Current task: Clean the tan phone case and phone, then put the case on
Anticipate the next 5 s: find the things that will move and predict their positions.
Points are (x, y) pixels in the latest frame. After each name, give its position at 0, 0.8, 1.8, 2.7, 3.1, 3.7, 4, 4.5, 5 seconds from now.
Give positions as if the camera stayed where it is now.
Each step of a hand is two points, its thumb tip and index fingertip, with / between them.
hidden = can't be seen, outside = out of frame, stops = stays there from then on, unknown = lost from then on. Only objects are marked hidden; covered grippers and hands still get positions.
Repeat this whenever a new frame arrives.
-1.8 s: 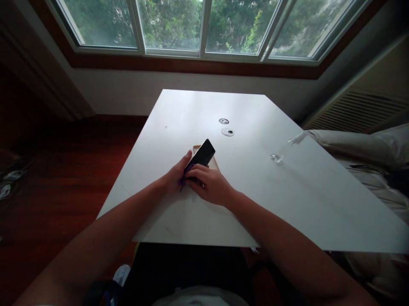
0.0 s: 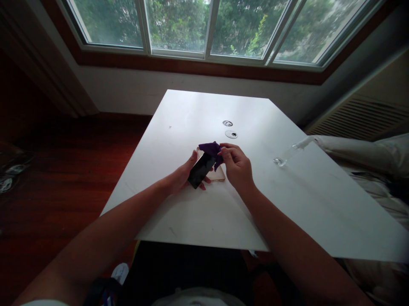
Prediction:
purple cleaning cloth: (213, 152) (230, 162) (234, 155) (220, 169) (219, 167) (216, 167) (211, 172) (215, 166) (216, 164)
left hand: (196, 150)/(215, 162) (196, 150)/(214, 163) (196, 149)/(214, 163) (199, 152)/(216, 167) (200, 153)/(215, 168) (199, 154)/(213, 173) stops
right hand: (224, 151)/(219, 153) (235, 152)/(233, 154) (238, 143)/(238, 144) (213, 158)/(215, 156) (214, 157)/(220, 161) (213, 155)/(217, 159) (208, 159)/(213, 169) (217, 155)/(217, 161) (219, 155)/(221, 162)

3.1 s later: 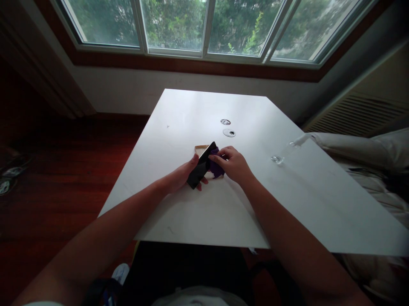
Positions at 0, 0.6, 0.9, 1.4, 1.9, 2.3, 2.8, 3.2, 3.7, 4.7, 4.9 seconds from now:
black smartphone: (202, 166) (203, 165) (202, 165) (204, 166) (204, 166) (207, 162) (200, 158) (188, 152) (199, 159) stops
purple cleaning cloth: (217, 166) (214, 166) (209, 170) (213, 164) (214, 163) (201, 174) (216, 163) (228, 156) (239, 133) (202, 147) (197, 149)
left hand: (197, 152)/(213, 167) (197, 152)/(210, 172) (197, 154)/(209, 176) (197, 155)/(210, 174) (195, 154)/(211, 173) (191, 152)/(210, 176) (193, 147)/(210, 156) (183, 142)/(192, 145) (193, 148)/(198, 160) unknown
right hand: (211, 155)/(217, 160) (211, 154)/(214, 158) (205, 158)/(210, 167) (214, 153)/(215, 160) (217, 153)/(218, 161) (202, 168)/(204, 171) unknown

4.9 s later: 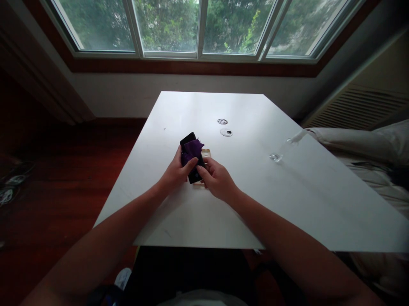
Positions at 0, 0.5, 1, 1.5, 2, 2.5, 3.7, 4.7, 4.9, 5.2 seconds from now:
black smartphone: (192, 158) (207, 154) (202, 160) (200, 163) (200, 159) (200, 155) (202, 141) (199, 155) stops
purple cleaning cloth: (192, 151) (173, 149) (180, 152) (185, 158) (185, 160) (184, 158) hidden (187, 158) stops
tan phone case: (204, 167) (204, 167) (204, 167) (204, 167) (201, 160) (201, 155) (202, 141) (199, 157) stops
clear spray bottle: (284, 149) (284, 149) (284, 149) (284, 149) (284, 149) (284, 149) (284, 149) (284, 149) (289, 141) (255, 140)
left hand: (197, 158)/(191, 147) (177, 151)/(171, 138) (186, 157)/(188, 151) (191, 165)/(190, 165) (194, 168)/(191, 167) (192, 165)/(191, 167) (196, 159)/(195, 168) (197, 172)/(195, 163) stops
right hand: (197, 167)/(196, 165) (212, 156)/(214, 162) (206, 159)/(204, 162) (197, 183)/(202, 166) (195, 176)/(202, 168) (198, 165)/(200, 169) (205, 155)/(205, 160) (276, 137)/(324, 133) (273, 141)/(290, 137) (244, 138)/(255, 134)

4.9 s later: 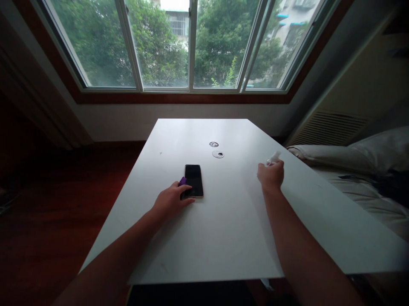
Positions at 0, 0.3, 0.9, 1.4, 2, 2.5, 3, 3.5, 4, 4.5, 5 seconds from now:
purple cleaning cloth: (183, 183) (184, 182) (184, 182) (183, 182) (192, 184) (193, 188) (193, 186) (192, 191) stops
clear spray bottle: (271, 163) (242, 163) stops
left hand: (193, 199)/(191, 187) (192, 198)/(192, 187) (192, 197)/(191, 187) (192, 196)/(191, 187) (193, 188)/(191, 179) (188, 179)/(186, 182) (189, 182)/(185, 180) (178, 191)/(183, 190) (174, 190)/(182, 190) (172, 188)/(182, 189) (185, 191)/(182, 189)
right hand: (258, 162)/(272, 158) (233, 161)/(242, 157) (196, 178)/(201, 161) (191, 179)/(195, 165) (198, 182)/(196, 175) (200, 175)/(200, 180) (199, 181)/(197, 178) (206, 190)/(198, 183) (210, 181)/(204, 184) (198, 183)/(197, 181) (199, 184)/(198, 181)

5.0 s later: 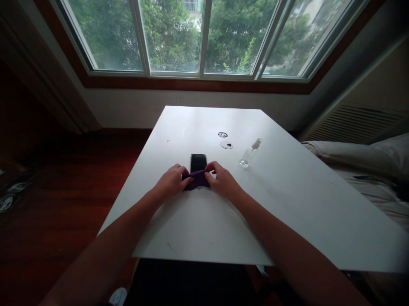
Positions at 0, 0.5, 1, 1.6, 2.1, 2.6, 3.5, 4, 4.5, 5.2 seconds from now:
purple cleaning cloth: (197, 179) (205, 179) (206, 181) (227, 172) stops
left hand: (192, 179)/(189, 177) (192, 175)/(192, 170) (192, 176)/(193, 173) (198, 184)/(201, 180) (205, 192)/(209, 182) (208, 201)/(209, 184) stops
right hand: (206, 173)/(206, 170) (212, 168)/(218, 157) (207, 171)/(205, 164) (227, 167)/(229, 171) (210, 174)/(208, 169) (209, 201)/(205, 183) stops

